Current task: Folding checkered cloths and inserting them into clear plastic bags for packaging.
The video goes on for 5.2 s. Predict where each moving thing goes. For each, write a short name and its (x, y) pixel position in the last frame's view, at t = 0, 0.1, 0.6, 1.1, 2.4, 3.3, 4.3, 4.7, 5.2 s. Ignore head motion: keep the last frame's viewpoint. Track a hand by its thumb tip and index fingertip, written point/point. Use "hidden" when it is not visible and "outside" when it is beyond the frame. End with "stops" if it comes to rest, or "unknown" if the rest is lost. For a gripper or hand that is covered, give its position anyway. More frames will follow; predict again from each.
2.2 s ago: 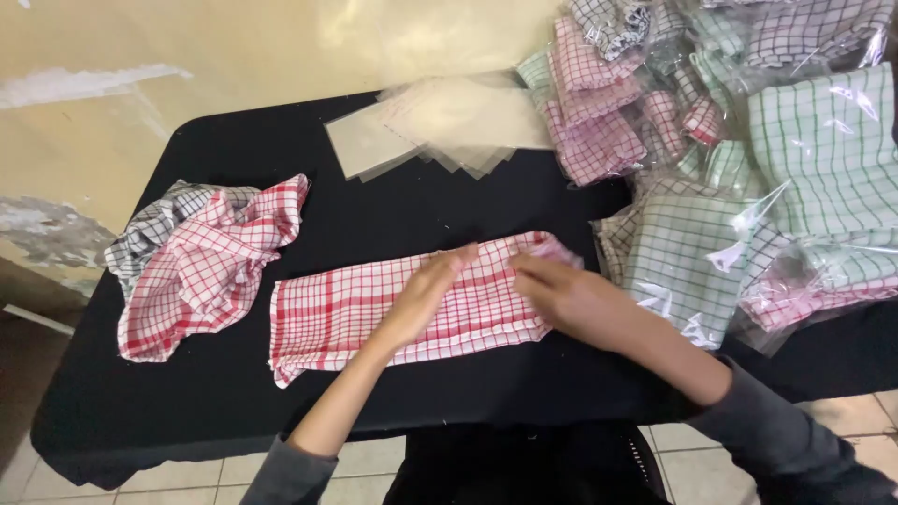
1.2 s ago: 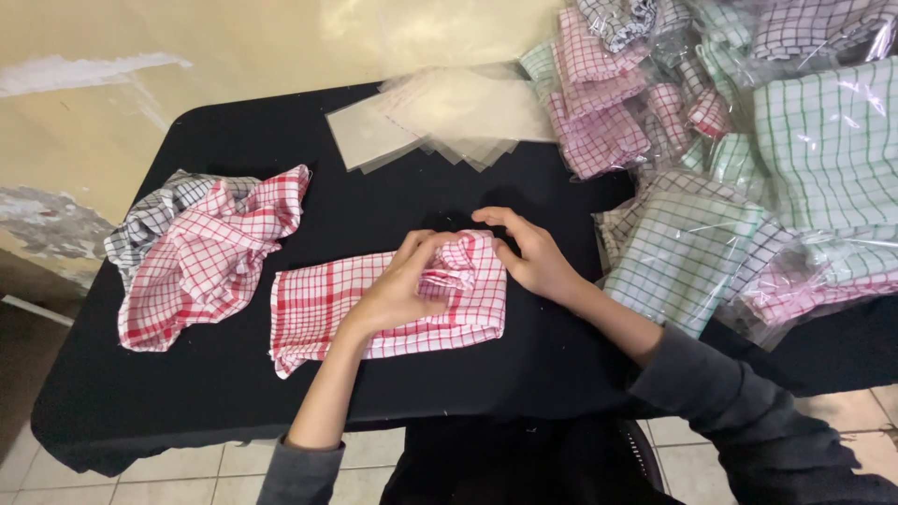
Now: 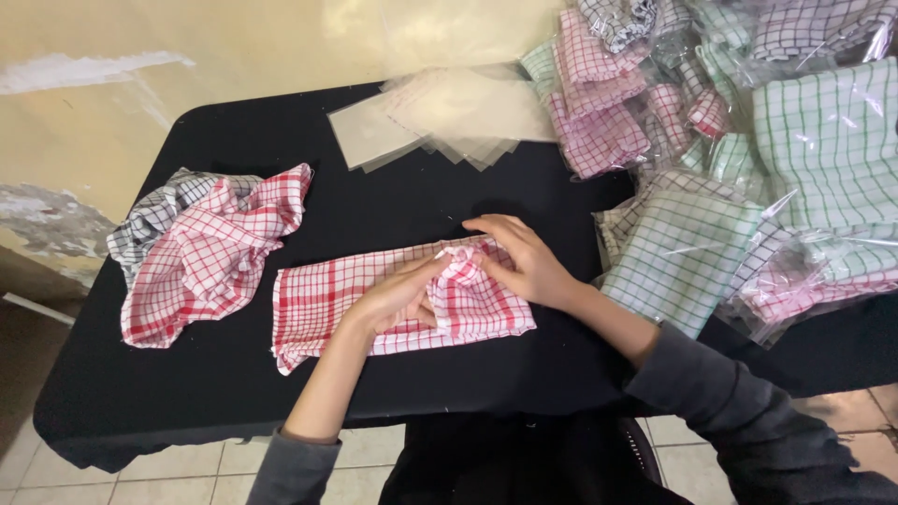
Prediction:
red and white checkered cloth: (407, 297) (407, 297) (411, 300) (408, 298) (404, 301) (404, 296) (394, 284) (390, 281) (406, 272)
left hand: (447, 253)/(455, 251) (448, 251)/(461, 254) (454, 258)/(454, 235) (447, 252)/(444, 248) (438, 263)/(435, 247) (521, 352)/(501, 307) (475, 306)/(479, 301) (453, 315)/(456, 313) (462, 329)/(468, 314)
right hand: (474, 258)/(468, 230) (478, 254)/(474, 237) (479, 246)/(493, 242) (480, 237)/(481, 233) (467, 313)/(453, 258) (518, 246)/(472, 238) (510, 252)/(472, 240) (499, 253)/(474, 241) (499, 250)/(490, 257)

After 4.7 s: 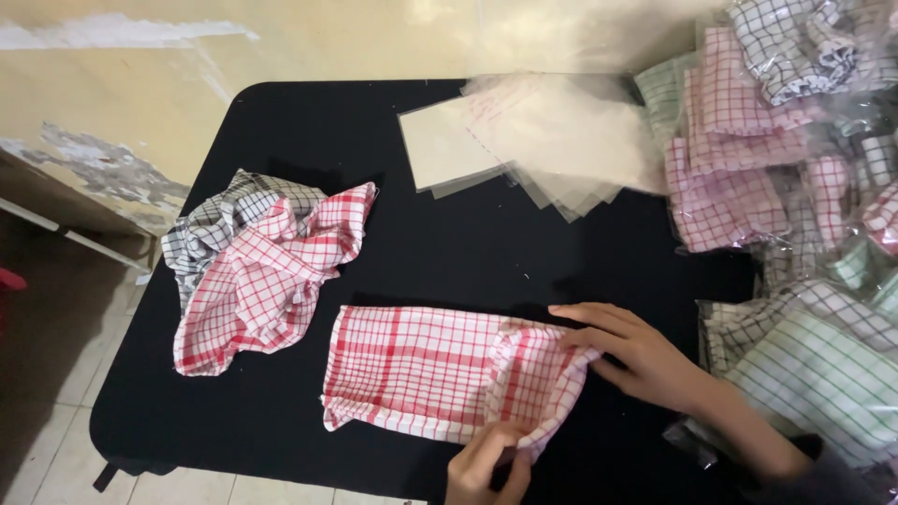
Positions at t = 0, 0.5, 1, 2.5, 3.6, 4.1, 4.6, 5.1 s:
red and white checkered cloth: (456, 376) (478, 378) (473, 379) (446, 366) (457, 369) (469, 385) (470, 376) (477, 376)
left hand: (527, 443)/(532, 446) (537, 467)/(543, 443) (516, 456)/(521, 427) (425, 413)/(421, 397) (467, 445)/(471, 400) (430, 420)/(421, 414) (430, 388)/(401, 359) (439, 384)/(425, 361)
right hand: (584, 359)/(557, 342) (595, 385)/(583, 390) (569, 377)/(542, 360) (516, 342)/(502, 323) (529, 367)/(504, 338) (521, 351)/(511, 344) (514, 357)/(493, 329) (550, 196)/(556, 154)

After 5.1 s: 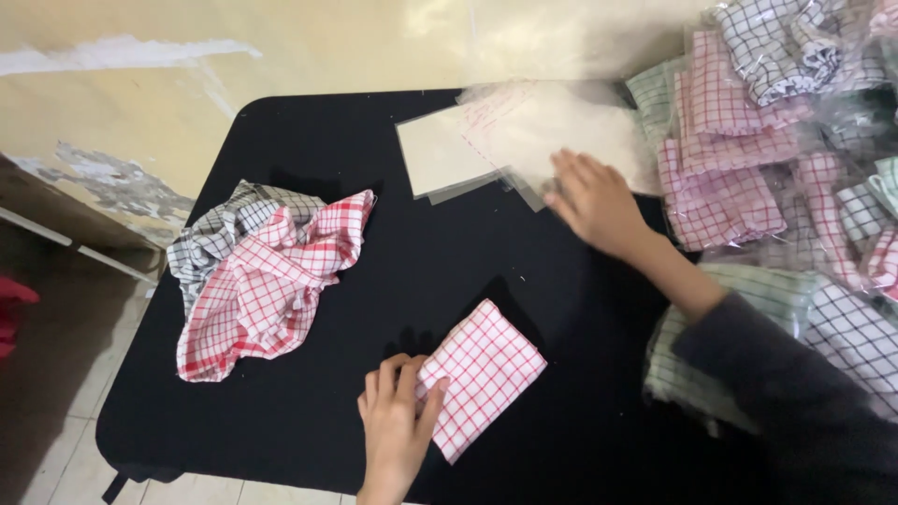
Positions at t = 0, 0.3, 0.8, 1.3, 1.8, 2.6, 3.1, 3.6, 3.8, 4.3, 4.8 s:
red and white checkered cloth: (480, 376) (509, 384) (512, 388) (512, 388) (512, 388) (512, 388) (512, 388) (512, 388) (512, 388) (533, 364) (534, 306)
clear plastic bag: hidden (544, 157) (487, 212) (533, 289) (487, 259) (463, 260) (455, 265) (455, 268) (448, 267) (434, 258) (417, 260)
left hand: (442, 385)/(428, 362) (466, 391)/(466, 376) (412, 242)/(496, 282) (451, 265)/(533, 329) (468, 274)/(484, 267) (438, 264)/(471, 267) (451, 270)/(465, 261) (448, 270)/(460, 264) (430, 261)/(444, 257) (416, 255)/(428, 249) (402, 254)/(406, 240)
right hand: (549, 198)/(554, 157) (565, 180)/(556, 161) (629, 213)/(593, 186) (616, 253)/(581, 251) (559, 269)/(550, 214) (533, 287)/(506, 290) (534, 294)/(507, 292) (525, 294)/(525, 251) (525, 308)/(531, 284) (537, 372)/(514, 330) (549, 309)/(522, 259)

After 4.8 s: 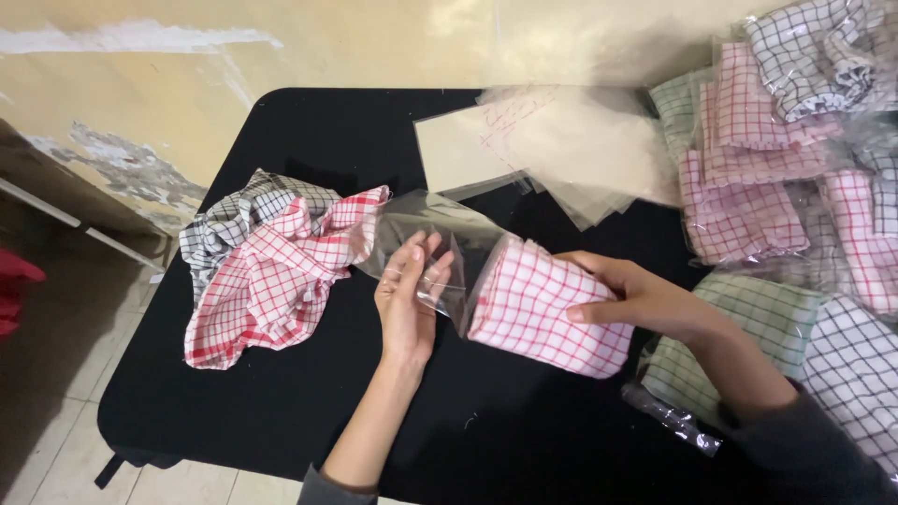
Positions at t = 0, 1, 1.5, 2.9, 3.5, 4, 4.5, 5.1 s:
red and white checkered cloth: (550, 309) (566, 311) (570, 331) (563, 297) (539, 287) (500, 268) (496, 260) (482, 255)
clear plastic bag: (432, 257) (445, 246) (456, 250) (459, 264) (503, 256) (455, 240) (471, 244) (497, 264)
left hand: (418, 250)/(421, 236) (453, 268)/(438, 227) (458, 273)/(444, 227) (456, 266)/(460, 238) (507, 302)/(484, 241) (471, 283)/(423, 226) (478, 279)/(462, 241) (515, 302)/(501, 271)
right hand: (565, 312)/(539, 261) (571, 307)/(544, 255) (580, 325)/(544, 282) (570, 293)/(548, 241) (545, 280)/(543, 234) (540, 287)/(530, 262) (548, 266)/(535, 259) (549, 274)/(541, 262)

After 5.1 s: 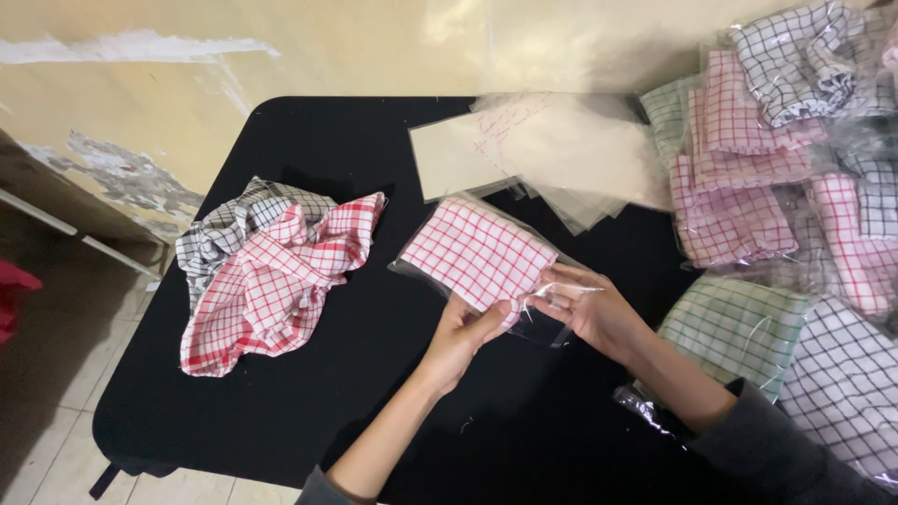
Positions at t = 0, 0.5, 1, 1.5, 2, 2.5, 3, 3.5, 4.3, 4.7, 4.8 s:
red and white checkered cloth: (477, 258) (465, 256) (576, 278) (886, 231) outside outside stops
clear plastic bag: (491, 267) (488, 262) (572, 271) (886, 231) outside outside stops
bagged green checkered cloth: (725, 341) (725, 341) (725, 341) (725, 341) (725, 341) (725, 341) (721, 358) (731, 357) (772, 306) (735, 308) (766, 294)
left hand: (510, 305)/(496, 274) (498, 296)/(482, 269) (544, 362)/(543, 303) (533, 341)/(546, 309) (526, 335)/(538, 311) (346, 271)/(293, 236) (347, 292)/(291, 252) stops
right hand: (543, 277)/(535, 265) (602, 226)/(584, 225) (605, 286)/(591, 231) outside outside (786, 263)/(777, 206) (697, 480)/(643, 378) (755, 348)/(728, 305) (834, 382)/(787, 308) (751, 303)/(754, 294) (798, 281)/(800, 262)

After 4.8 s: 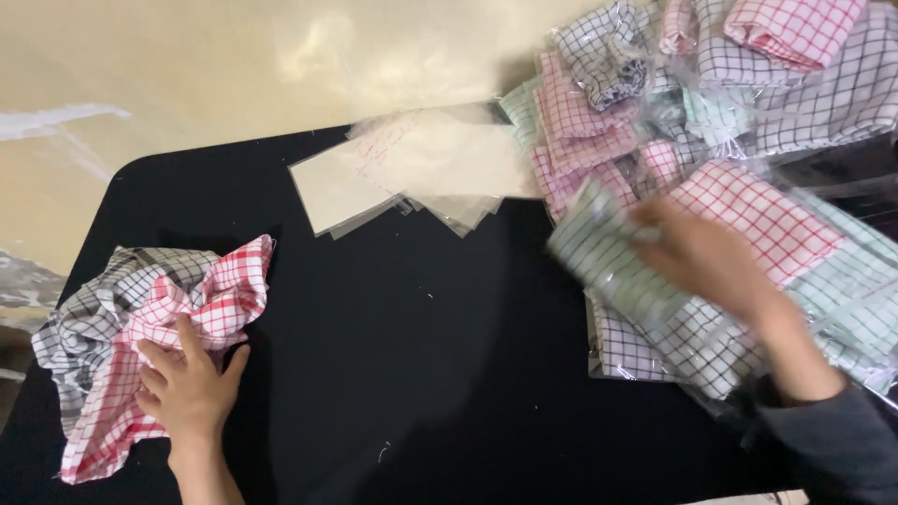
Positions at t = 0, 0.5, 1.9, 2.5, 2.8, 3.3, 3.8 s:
red and white checkered cloth: (164, 339) (164, 339) (450, 323) (473, 314) (490, 370) (523, 354) (529, 330)
bagged green checkered cloth: (617, 255) (739, 188) (731, 240) stops
left hand: (245, 347)/(176, 320) (241, 344)/(180, 321) (248, 372)/(262, 349) (231, 357)/(231, 334) (412, 331)/(384, 334) (457, 314)/(443, 339) (418, 329)/(411, 303)
right hand: (638, 238)/(639, 222) (725, 203)/(720, 165) (679, 227)/(678, 208) (658, 170)/(674, 204) (498, 344)/(498, 333) (453, 391)/(453, 394) (542, 255)/(525, 264)

